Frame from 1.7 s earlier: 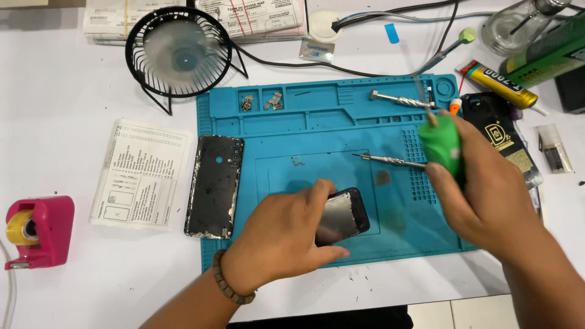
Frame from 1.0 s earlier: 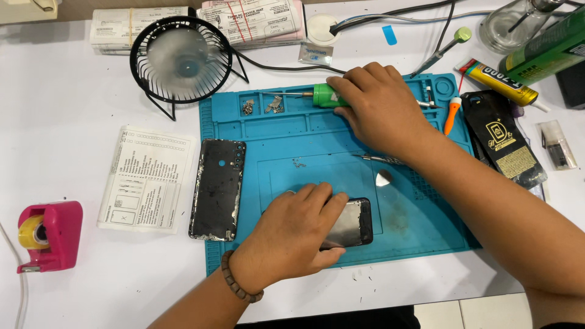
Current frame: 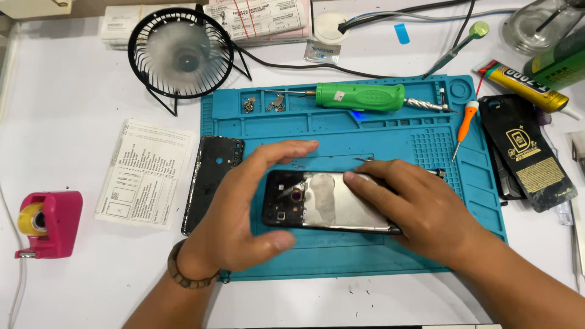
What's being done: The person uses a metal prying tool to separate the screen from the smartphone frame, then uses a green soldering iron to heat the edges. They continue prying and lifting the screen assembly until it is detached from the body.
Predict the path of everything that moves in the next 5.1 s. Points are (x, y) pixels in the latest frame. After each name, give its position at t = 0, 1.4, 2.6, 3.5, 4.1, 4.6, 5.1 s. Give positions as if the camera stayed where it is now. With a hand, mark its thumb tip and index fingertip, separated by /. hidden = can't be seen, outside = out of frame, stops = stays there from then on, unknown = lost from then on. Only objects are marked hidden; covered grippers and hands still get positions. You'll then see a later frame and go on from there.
black smartphone with purple frame: (331, 201) (332, 223) (339, 214) (341, 217) (341, 217) (335, 213) (332, 210)
small metal SIM ejector pin: hidden hidden hidden hidden hidden (347, 191) (335, 193)
left hand: (291, 234)/(306, 150) (318, 229)/(297, 161) (347, 218)/(312, 145) (350, 227)/(314, 148) stops
right hand: (368, 203)/(351, 175) (347, 222)/(333, 228) (438, 120)/(431, 110) (455, 104)/(448, 94) (478, 75)/(470, 67) (355, 192)/(359, 182) (347, 195)/(361, 185)

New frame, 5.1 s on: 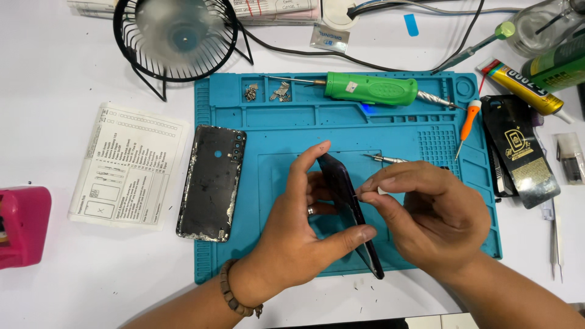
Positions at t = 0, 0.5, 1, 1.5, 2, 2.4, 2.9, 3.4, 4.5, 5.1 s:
black smartphone with purple frame: (352, 212) (350, 211) (350, 210) (353, 214) (356, 215) (355, 215) (350, 188) (358, 162) (355, 158) (359, 155)
left hand: (370, 232)/(328, 144) (370, 232)/(329, 150) (373, 236)/(329, 151) (378, 238)/(332, 153) (374, 236)/(333, 147) (375, 237)/(333, 146) (360, 228)/(319, 130) (312, 169)/(289, 125) (306, 156)/(307, 163) (303, 156)/(299, 168)
right hand: (369, 197)/(387, 188) (369, 220)/(371, 211) (363, 223)/(373, 218) (377, 238)/(391, 241) (469, 77)/(473, 71) (448, 87)/(453, 86) (350, 239)/(353, 147) (343, 211)/(376, 136) (345, 204)/(382, 133) (348, 201)/(385, 129)

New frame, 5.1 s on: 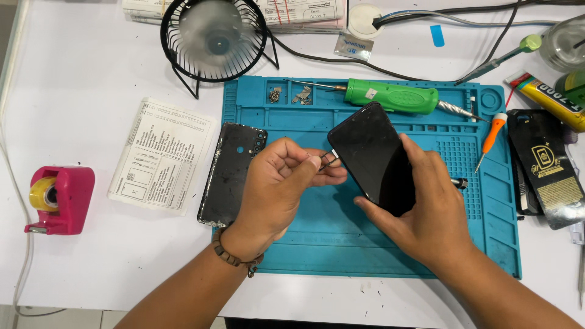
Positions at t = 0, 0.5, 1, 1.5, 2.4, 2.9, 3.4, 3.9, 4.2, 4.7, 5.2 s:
black smartphone with purple frame: (375, 160) (391, 152) (388, 157) (371, 181) (364, 179) (361, 176) (362, 175) (361, 175) (359, 176) (360, 177) (370, 181)
SIM card tray: (330, 160) (278, 139) (246, 141) (252, 141) stops
left hand: (319, 156)/(314, 167) (267, 137)/(266, 142) (229, 133)/(228, 147) (325, 174)/(331, 133) (326, 177)/(328, 145) (323, 174)/(327, 146) (323, 173)/(327, 143) (320, 170)/(326, 142) (317, 168)/(324, 142) (309, 167)/(321, 149) (314, 179)/(333, 164)
right hand: (360, 204)/(402, 136) (373, 196)/(414, 130) (372, 202)/(410, 136) (365, 224)/(372, 161) (351, 232)/(379, 155) (347, 228)/(377, 154) (347, 226)/(382, 152) (347, 226)/(383, 153) (346, 228)/(384, 153) (351, 227)/(386, 155) (366, 226)/(394, 154)

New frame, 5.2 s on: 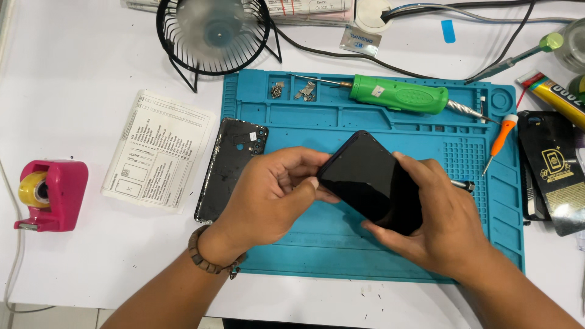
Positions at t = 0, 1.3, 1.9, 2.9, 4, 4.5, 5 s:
black smartphone with purple frame: (375, 184) (380, 216) (379, 228) (386, 252) (397, 253) (378, 152) (371, 165)
left hand: (317, 181)/(337, 166) (328, 214)/(355, 206) (335, 219)/(357, 221) (337, 255)/(365, 257) (351, 262)/(373, 255) (351, 215)/(365, 177) (348, 208)/(354, 201)
right hand: (369, 229)/(400, 155) (386, 214)/(396, 192) (390, 221)/(397, 203) (383, 236)/(424, 229) (383, 219)/(404, 209) (399, 186)/(405, 147) (390, 196)/(397, 154)

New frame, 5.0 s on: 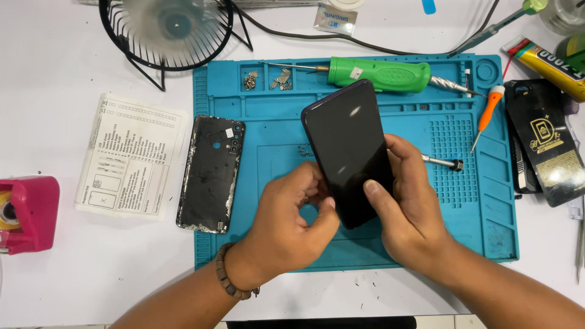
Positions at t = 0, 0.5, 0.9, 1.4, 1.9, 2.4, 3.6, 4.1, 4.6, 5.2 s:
black smartphone with purple frame: (351, 154) (347, 162) (343, 168) (345, 175) (346, 175) (360, 177) (357, 200) (355, 201) (356, 209) (394, 142)
left hand: (330, 201)/(336, 194) (322, 193)/(322, 193) (305, 185)/(312, 175) (293, 172)/(305, 151) (291, 175)/(306, 163) (302, 182)/(322, 157) (299, 203)/(327, 184) (302, 205)/(328, 187) (300, 203)/(325, 198) (316, 197)/(331, 168)
right hand: (373, 184)/(378, 140) (335, 216)/(370, 141) (331, 221)/(373, 140) (340, 222)/(367, 145) (345, 222)/(373, 146) (360, 219)/(382, 144) (369, 222)/(358, 168) (371, 221)/(362, 173) (376, 224)/(356, 180) (428, 176)/(413, 117)

